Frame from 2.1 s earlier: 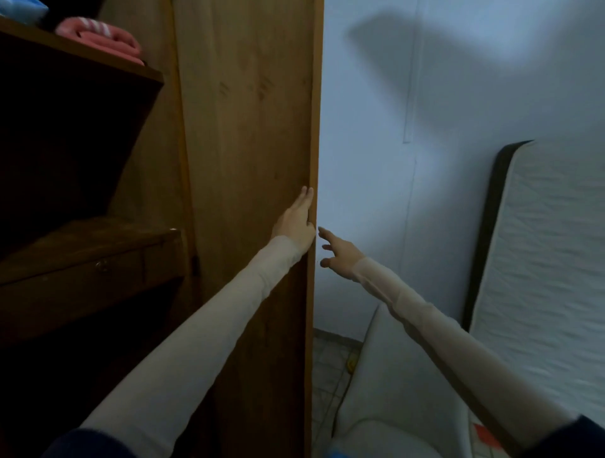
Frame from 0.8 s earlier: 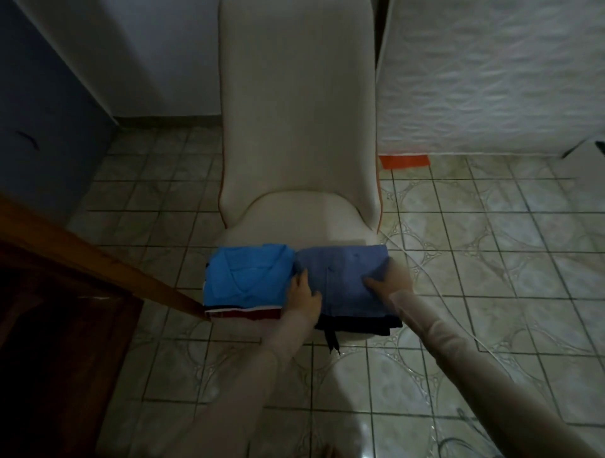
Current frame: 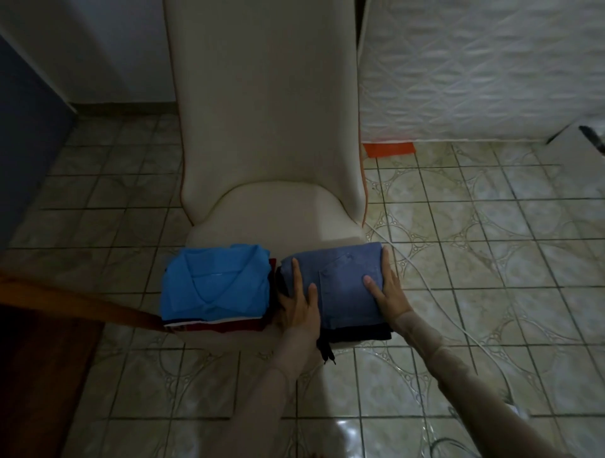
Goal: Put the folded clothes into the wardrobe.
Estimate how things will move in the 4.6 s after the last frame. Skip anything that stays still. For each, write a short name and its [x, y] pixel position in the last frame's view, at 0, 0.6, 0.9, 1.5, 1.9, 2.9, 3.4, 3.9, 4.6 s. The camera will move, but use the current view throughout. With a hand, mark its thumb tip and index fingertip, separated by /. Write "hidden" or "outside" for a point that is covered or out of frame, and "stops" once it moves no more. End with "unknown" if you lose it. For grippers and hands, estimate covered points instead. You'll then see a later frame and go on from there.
stack of folded jeans and dark trousers: [337, 289] [336, 293] [334, 294] [340, 310] [365, 300] hidden hidden hidden hidden
left hand: [311, 278]/[291, 255] [319, 278]/[293, 253] [315, 277]/[289, 254] [322, 304]/[292, 273] [360, 297]/[309, 252] unknown
right hand: [357, 272]/[384, 246] [351, 281]/[363, 255] [351, 282]/[362, 254] [362, 295]/[371, 267] [393, 281]/[400, 250] unknown

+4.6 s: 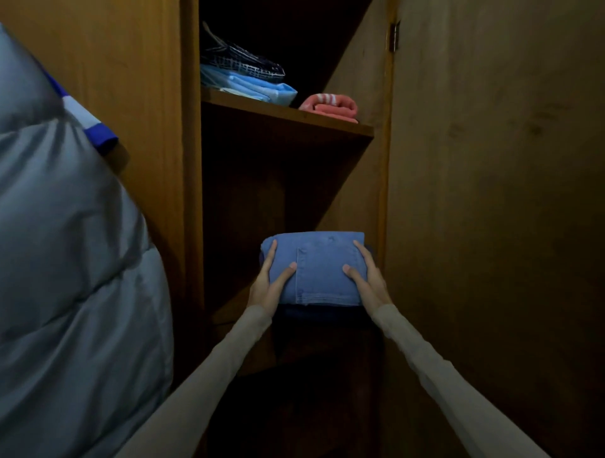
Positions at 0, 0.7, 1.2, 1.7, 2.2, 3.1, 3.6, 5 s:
stack of folded jeans and dark trousers: [317, 276] [303, 274] [311, 271] [315, 268] [316, 263] [314, 261] [318, 264] [319, 265]
left hand: [296, 260]/[273, 238] [289, 255]/[269, 240] [296, 251]/[276, 242] [297, 251]/[287, 250] [321, 261]/[303, 252] [323, 268]/[315, 245] [325, 289]/[316, 248] [346, 402]/[354, 365]
right hand: [339, 261]/[353, 237] [323, 258]/[328, 245] [330, 252]/[331, 243] [338, 255]/[336, 251] [321, 263]/[321, 245] [345, 291]/[327, 248] [340, 285]/[328, 248] [398, 422]/[383, 361]

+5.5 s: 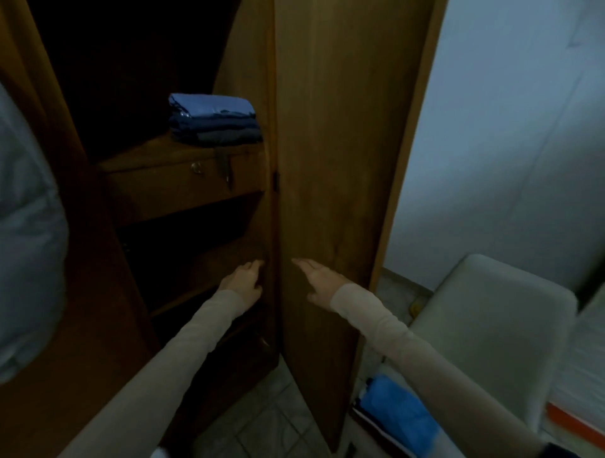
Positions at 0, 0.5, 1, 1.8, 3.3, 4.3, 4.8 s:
stack of folded shirts with bright blue top: [397, 415] [397, 415] [408, 418] [406, 424] [461, 366] [376, 254] [198, 154]
left hand: [259, 282]/[263, 257] [353, 394]/[353, 379] [394, 391]/[392, 380] [394, 412]/[382, 392] [448, 350]/[433, 328] [336, 228]/[315, 201] [163, 136]/[139, 112]
right hand: [311, 292]/[293, 255] [404, 392]/[393, 357] [415, 426]/[424, 408] [419, 423]/[441, 408] [472, 359]/[491, 343] [388, 238]/[412, 203] [218, 137]/[240, 109]

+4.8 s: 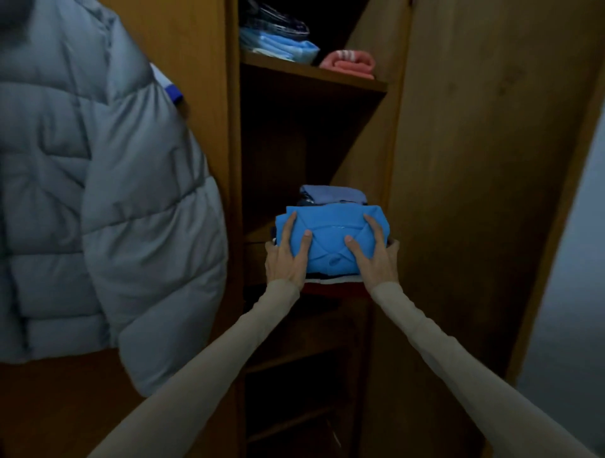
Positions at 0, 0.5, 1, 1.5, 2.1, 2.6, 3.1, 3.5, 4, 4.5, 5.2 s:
stack of folded shirts with bright blue top: [331, 246] [299, 202] [288, 205] [290, 206] [283, 207] [284, 206] [283, 206] [285, 205] [279, 209] stops
wooden wardrobe door: [477, 227] [477, 227] [477, 227] [477, 227] [477, 227] [477, 227] [477, 227] [477, 227] [477, 227] [477, 227] [509, 164]
left hand: [307, 229]/[293, 210] [283, 193]/[271, 181] [272, 195]/[261, 186] [280, 200]/[269, 201] [279, 202]/[268, 205] [289, 213]/[274, 195] [283, 215]/[276, 193] [292, 209]/[281, 191] [321, 240]/[312, 217] [434, 254]/[421, 227] [561, 248]/[531, 192]
right hand: [347, 233]/[366, 211] [312, 195]/[322, 181] [301, 196]/[303, 186] [299, 200]/[297, 192] [289, 196]/[288, 196] [287, 216]/[286, 194] [286, 218]/[285, 192] [310, 215]/[307, 193] [350, 222]/[351, 195] [457, 204]/[455, 164] [569, 144]/[598, 92]

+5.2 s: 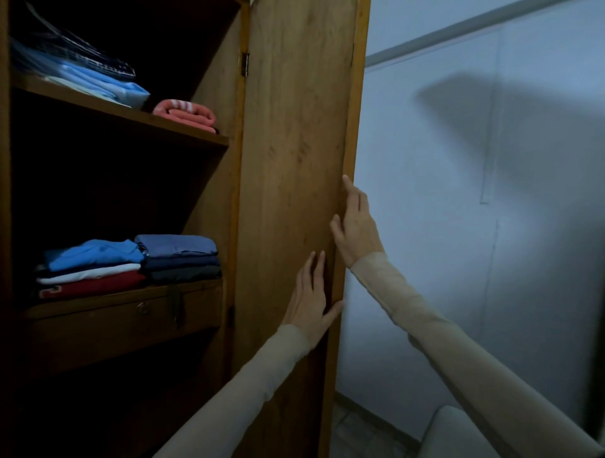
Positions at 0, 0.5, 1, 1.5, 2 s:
wooden wardrobe door: [288, 227] [266, 225] [178, 218] [155, 207] [165, 189]
left hand: [347, 295]/[321, 248] [289, 271]/[277, 233] [132, 266]/[116, 225] [43, 254]/[20, 216] [65, 225]/[62, 186]
right hand: [337, 210]/[348, 171] [301, 194]/[304, 161] [141, 196]/[138, 165] [98, 232]/[102, 199] [99, 229]/[111, 196]

